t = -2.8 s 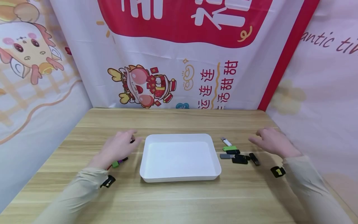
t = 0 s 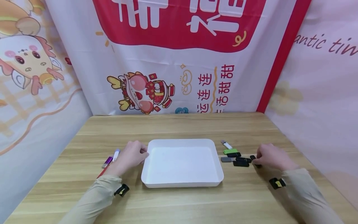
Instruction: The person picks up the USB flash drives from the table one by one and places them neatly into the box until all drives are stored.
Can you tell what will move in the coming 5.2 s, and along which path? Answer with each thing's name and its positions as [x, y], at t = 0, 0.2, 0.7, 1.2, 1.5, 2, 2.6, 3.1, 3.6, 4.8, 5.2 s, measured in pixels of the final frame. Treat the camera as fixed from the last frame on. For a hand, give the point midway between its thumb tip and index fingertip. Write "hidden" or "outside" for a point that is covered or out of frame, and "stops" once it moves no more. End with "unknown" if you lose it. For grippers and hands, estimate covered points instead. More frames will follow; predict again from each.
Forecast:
black and gray USB flash drive: [255, 161] [254, 161] [255, 162] [256, 160] [255, 157] [251, 152] [224, 142] [204, 145] [202, 147] stops
right hand: [252, 162] [252, 163] [253, 164] [254, 162] [253, 160] [249, 155] [221, 146] [202, 148] [199, 147] [200, 145] [204, 142]

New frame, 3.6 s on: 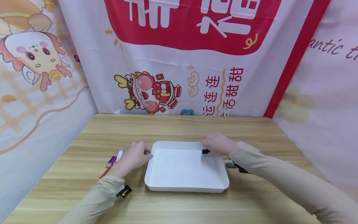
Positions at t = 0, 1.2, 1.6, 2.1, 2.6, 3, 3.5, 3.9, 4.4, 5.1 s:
right hand: [205, 151] [206, 149] [210, 145] [232, 143] [237, 146] [236, 148] [236, 147] [234, 148] stops

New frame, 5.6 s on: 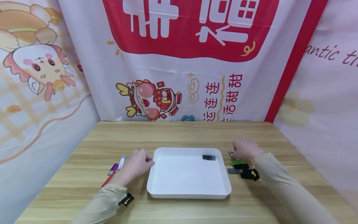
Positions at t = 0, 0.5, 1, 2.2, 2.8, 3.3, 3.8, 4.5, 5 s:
white USB flash drive: [233, 155] [231, 155] [229, 155] [223, 144] [211, 150] [206, 159] stops
right hand: [231, 155] [230, 156] [230, 156] [222, 149] [209, 153] [207, 160] stops

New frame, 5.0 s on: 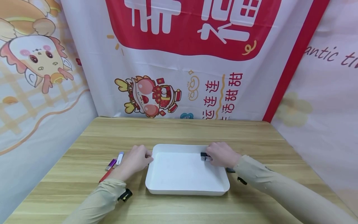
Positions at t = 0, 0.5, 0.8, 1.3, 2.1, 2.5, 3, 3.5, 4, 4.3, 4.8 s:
right hand: [208, 159] [209, 155] [214, 149] [225, 149] [241, 160] [245, 162] [248, 171] [248, 174] [248, 175] stops

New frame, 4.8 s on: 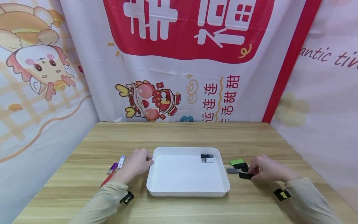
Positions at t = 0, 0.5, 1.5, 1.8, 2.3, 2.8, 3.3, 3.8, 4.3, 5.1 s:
wide black USB flash drive: [247, 176] [248, 175] [240, 164] [234, 157] [224, 153] [216, 153] [211, 156] [209, 158] [209, 163] [209, 164]
right hand: [247, 176] [248, 175] [240, 165] [234, 160] [224, 156] [216, 156] [211, 158] [209, 160] [210, 163] [211, 165]

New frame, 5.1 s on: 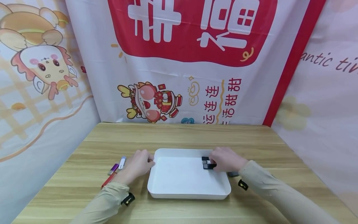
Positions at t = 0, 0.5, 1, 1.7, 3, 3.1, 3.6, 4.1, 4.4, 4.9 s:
right hand: [212, 167] [211, 167] [208, 164] [222, 146] [251, 173] stops

